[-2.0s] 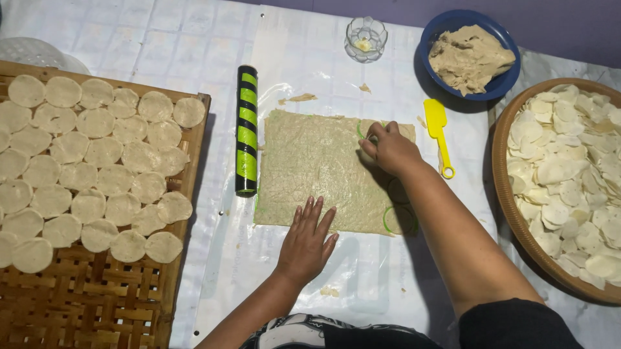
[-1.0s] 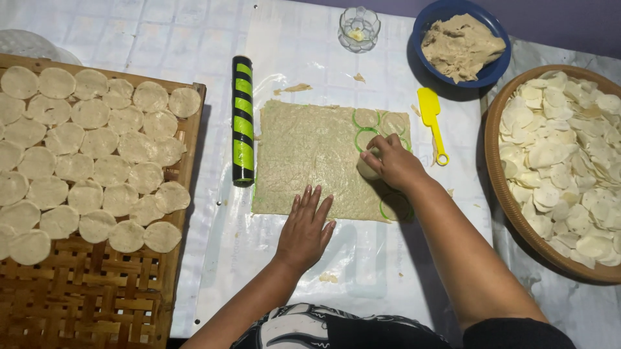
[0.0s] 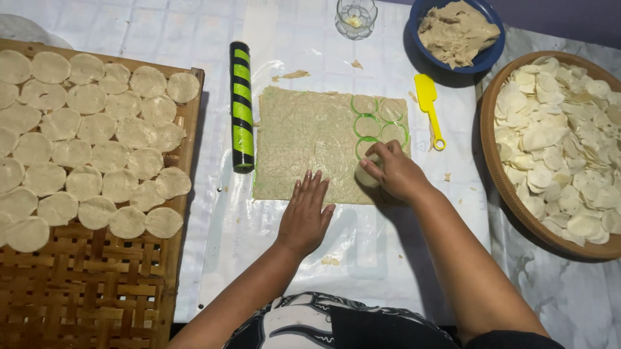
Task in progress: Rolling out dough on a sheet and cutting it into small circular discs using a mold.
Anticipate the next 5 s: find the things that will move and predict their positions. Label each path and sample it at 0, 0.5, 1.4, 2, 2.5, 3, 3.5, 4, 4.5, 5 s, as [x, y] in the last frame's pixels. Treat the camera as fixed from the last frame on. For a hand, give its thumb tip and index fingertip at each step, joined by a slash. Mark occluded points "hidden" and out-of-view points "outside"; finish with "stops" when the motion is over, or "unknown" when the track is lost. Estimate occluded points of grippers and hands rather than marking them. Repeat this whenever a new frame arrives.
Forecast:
small white round cutter mold: [368, 174] [365, 180] [336, 189] [339, 183] [336, 162] [336, 160] [340, 132] [336, 132] [344, 106] [336, 109]
left hand: [334, 205]/[327, 180] [303, 183]/[296, 162] [253, 155]/[248, 136] [253, 159]/[242, 136] stops
right hand: [364, 162]/[370, 157] [356, 169]/[365, 166] [327, 181]/[336, 176] [334, 169]/[339, 164] [327, 152]/[337, 148] [328, 152]/[338, 148] [333, 118]/[343, 116] [325, 122]/[336, 121] [337, 87]/[348, 87] [327, 97]/[339, 97]

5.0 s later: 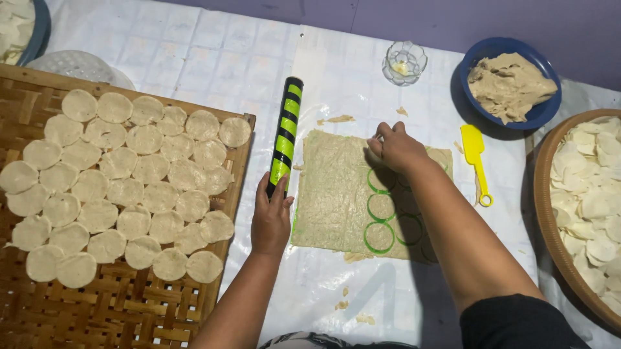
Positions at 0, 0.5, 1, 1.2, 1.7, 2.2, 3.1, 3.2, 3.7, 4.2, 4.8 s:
small white round cutter mold: [377, 151] [362, 142] [348, 144] [348, 142] [351, 168] [345, 169] [349, 197] [347, 197] [350, 198] [344, 231] [345, 232]
right hand: [369, 140]/[380, 139] [355, 124]/[366, 124] [339, 136]/[350, 133] [340, 132]/[352, 130] [343, 156]/[352, 153] [335, 161]/[346, 157] [340, 189]/[349, 185] [338, 190]/[347, 185] [343, 187]/[351, 181] [334, 223]/[345, 217] [335, 223]/[344, 217]

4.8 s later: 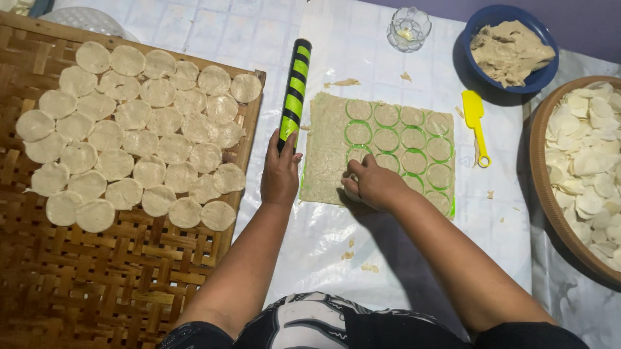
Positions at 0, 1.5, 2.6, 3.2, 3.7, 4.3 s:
small white round cutter mold: [353, 189] [330, 158] [327, 125] [334, 124] [484, 216] hidden
left hand: [302, 155]/[295, 132] [302, 155]/[295, 132] [300, 154]/[293, 131] [301, 154]/[295, 131] [305, 152]/[291, 129] [296, 149]/[276, 132]
right hand: [344, 180]/[353, 176] [321, 149]/[328, 144] [318, 115]/[326, 112] [330, 106]/[335, 106] [490, 202]/[503, 204] [481, 146]/[483, 139]

